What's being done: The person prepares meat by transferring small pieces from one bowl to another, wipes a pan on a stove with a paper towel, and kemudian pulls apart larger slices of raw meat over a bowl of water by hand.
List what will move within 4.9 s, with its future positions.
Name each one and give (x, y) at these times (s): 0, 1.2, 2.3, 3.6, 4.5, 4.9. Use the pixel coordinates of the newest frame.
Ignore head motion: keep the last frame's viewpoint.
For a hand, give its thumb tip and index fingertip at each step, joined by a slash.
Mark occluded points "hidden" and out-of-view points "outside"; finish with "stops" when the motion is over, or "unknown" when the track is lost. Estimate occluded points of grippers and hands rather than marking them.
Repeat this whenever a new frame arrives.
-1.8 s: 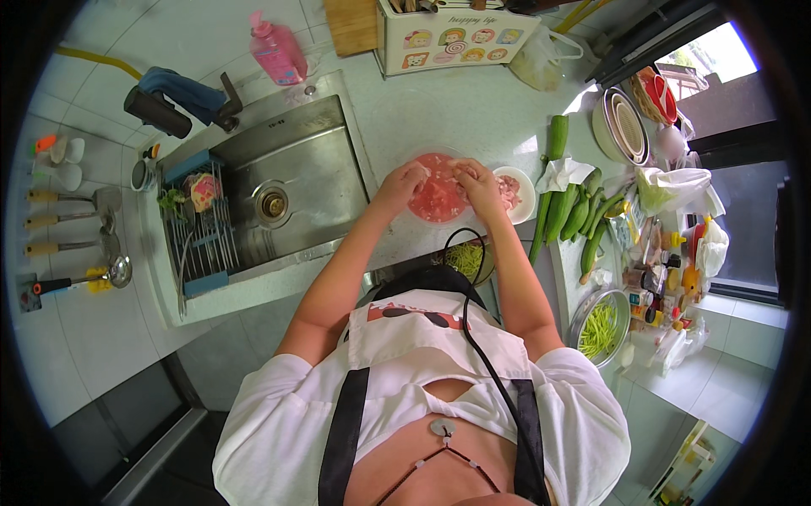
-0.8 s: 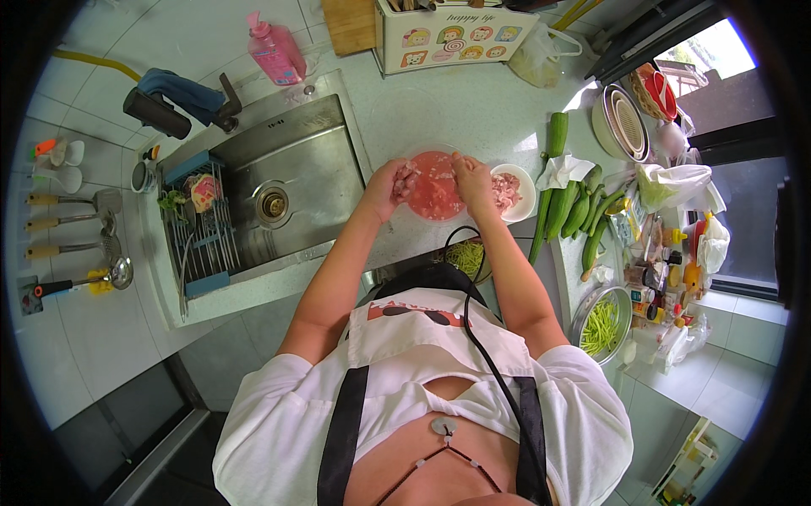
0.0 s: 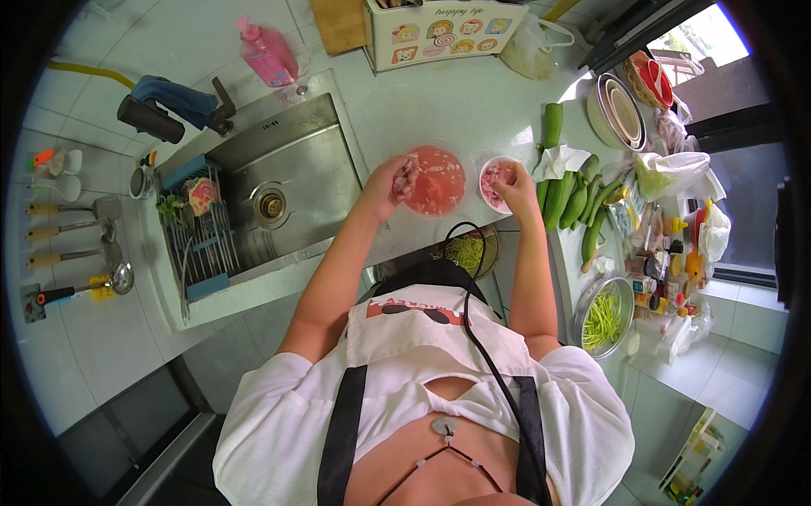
bunch of pale raw meat scraps: (405, 180) (403, 184) (382, 183) (355, 206) (358, 205) (362, 203)
left hand: (407, 157)/(412, 166) (406, 159)/(395, 180) (386, 173)/(384, 163) (356, 197)/(353, 188) (360, 197)/(358, 188) (365, 194)/(364, 185)
right hand: (491, 181)/(499, 167) (441, 177)/(439, 168) (440, 186)/(437, 170) (418, 170)/(412, 160) (445, 170)/(442, 165) (453, 173)/(448, 160)

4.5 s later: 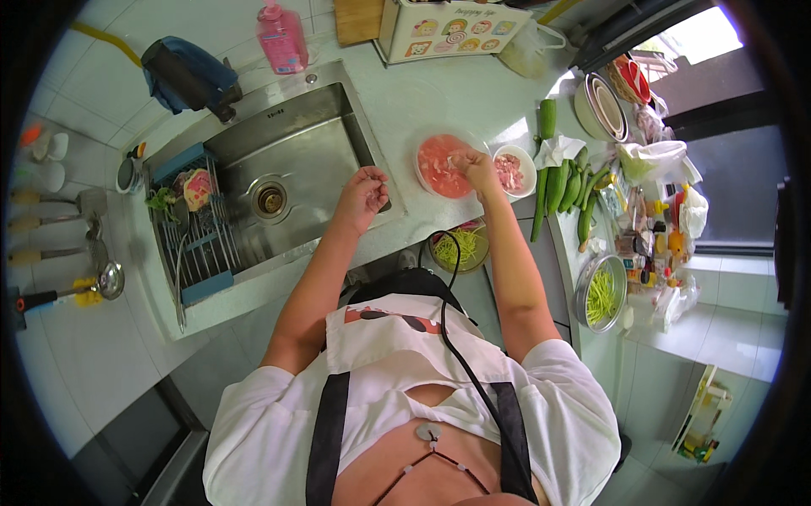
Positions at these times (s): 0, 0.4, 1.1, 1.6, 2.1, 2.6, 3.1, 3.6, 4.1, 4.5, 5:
bunch of pale raw meat scraps: (376, 191) (381, 189) (374, 193) (373, 194) (376, 193) (378, 194) (371, 197) (373, 193) (382, 186) (399, 181) (422, 171)
small raw meat pieces: hidden hidden hidden hidden hidden hidden (429, 154) (434, 161) (451, 154) (452, 157) (445, 156)
left hand: (378, 183)/(377, 174) (383, 180)/(382, 172) (375, 184)/(374, 176) (373, 186)/(372, 176) (378, 184)/(377, 175) (381, 183)/(381, 174) (374, 186)/(373, 177) (376, 184)/(375, 175) (385, 177)/(385, 169) (401, 169)/(406, 162) (423, 160)/(429, 156)
right hand: (454, 159)/(451, 154) (465, 160)/(459, 149) (449, 176)/(441, 172) (425, 171)/(418, 164) (429, 185)/(421, 162) (453, 169)/(446, 152) (423, 155)/(422, 149) (437, 156)/(432, 148) (459, 157)/(453, 148) (457, 160)/(452, 146) (445, 161)/(446, 147)

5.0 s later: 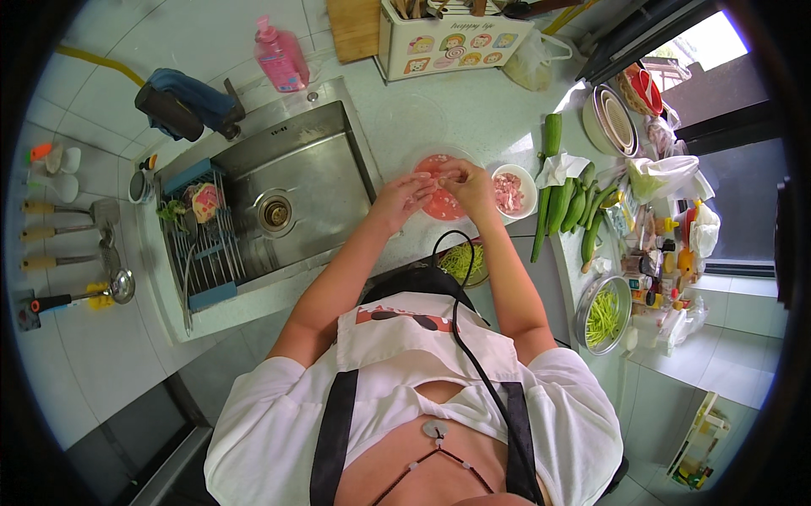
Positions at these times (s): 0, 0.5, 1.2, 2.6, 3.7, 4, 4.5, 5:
bunch of pale raw meat scraps: (419, 191) (423, 190) (418, 186) (401, 191) (396, 194) (392, 198) (387, 199) (385, 201)
small raw meat pieces: (442, 177) (437, 182) hidden (451, 182) (483, 183) (506, 191) stops
left hand: (420, 181)/(428, 176) (423, 180)/(431, 173) (424, 176)/(428, 168) (400, 183)/(406, 171) (398, 184)/(405, 172) (394, 187)/(401, 175) (388, 187)/(395, 176) (385, 192)/(390, 180)
right hand: (442, 182)/(444, 168) (450, 177)/(443, 161) (451, 182)/(442, 166) (466, 164)/(445, 167) (479, 174)/(475, 172) (510, 180)/(505, 174) (510, 185)/(510, 177) (434, 190)/(430, 182)

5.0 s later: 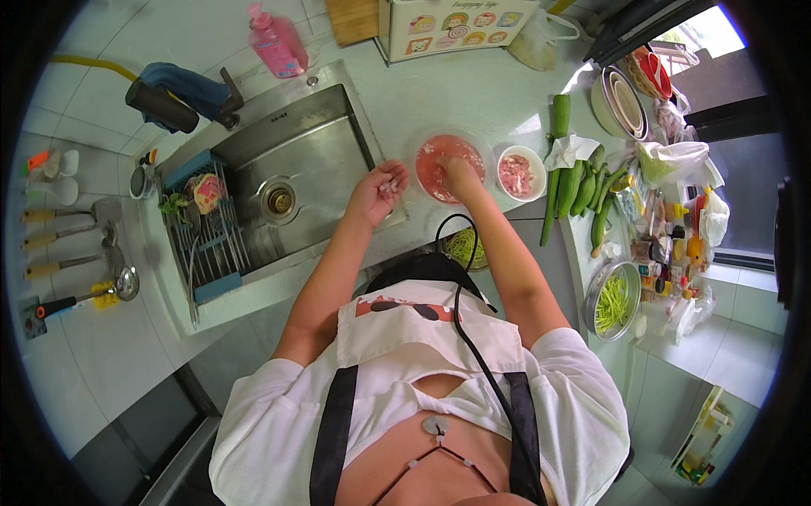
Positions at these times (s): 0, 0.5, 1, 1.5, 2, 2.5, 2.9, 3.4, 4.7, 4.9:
bunch of pale raw meat scraps: (389, 185) (393, 182) (393, 181) (392, 184) (393, 183) (392, 185) (395, 182) (394, 184) (422, 171) (422, 170)
small raw meat pieces: hidden hidden hidden hidden (443, 177) (448, 168) (454, 165) (456, 166) (438, 171) (438, 171)
left hand: (389, 175)/(394, 163) (392, 173)/(399, 161) (396, 170)/(402, 159) (393, 174)/(399, 162) (393, 174)/(399, 162) (395, 174)/(401, 162) (398, 171)/(405, 161) (397, 173)/(404, 162) (430, 171)/(428, 170) (433, 172)/(425, 173)
right hand: (440, 173)/(436, 165) (448, 161)/(442, 161) (464, 165)/(456, 158) (443, 182)/(445, 184) (441, 171)/(428, 168) (445, 170)/(440, 162) (457, 150)/(441, 157) (454, 167)/(445, 152) (442, 176)/(442, 172) (442, 175)/(440, 171)

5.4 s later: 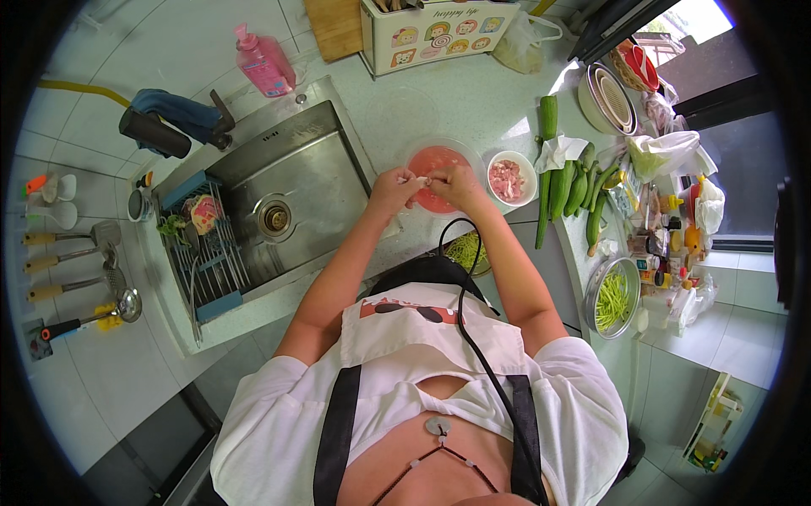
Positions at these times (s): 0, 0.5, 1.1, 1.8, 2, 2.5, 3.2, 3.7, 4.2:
left hand: (422, 180)/(417, 186) (419, 176)/(421, 176) (426, 180)/(430, 179) (428, 180)/(429, 177) (427, 180)/(429, 176) (432, 176)/(434, 173) (434, 184)/(435, 184) (436, 178)/(437, 176) (429, 174)/(430, 173)
right hand: (433, 181)/(432, 179) (440, 181)/(432, 174) (435, 181)/(435, 176) (437, 182)/(439, 181) (438, 181)/(439, 180) (444, 179)/(443, 177) stops

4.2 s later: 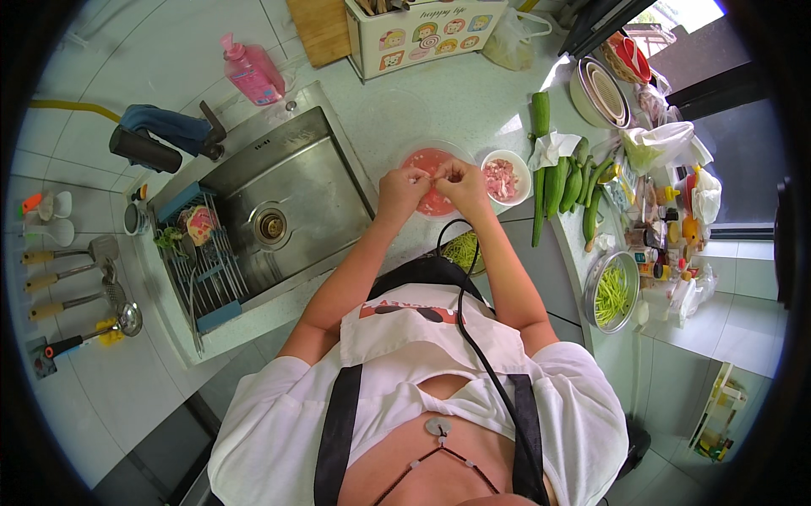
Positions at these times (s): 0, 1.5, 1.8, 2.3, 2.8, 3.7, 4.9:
small raw meat pieces: hidden hidden hidden (418, 172) (424, 174) (445, 169) (427, 183)
left hand: (421, 177)/(423, 175) (376, 179)/(382, 174) (371, 184)/(377, 180) (368, 188)/(374, 184) (374, 187)/(380, 183) (390, 183)/(396, 180) (420, 187)/(420, 185)
right hand: (440, 179)/(441, 178) (444, 179)/(437, 163) (433, 183)/(425, 167) (413, 178)/(408, 162) (429, 166)/(419, 163) (445, 170)/(439, 167) (432, 184)/(441, 177)

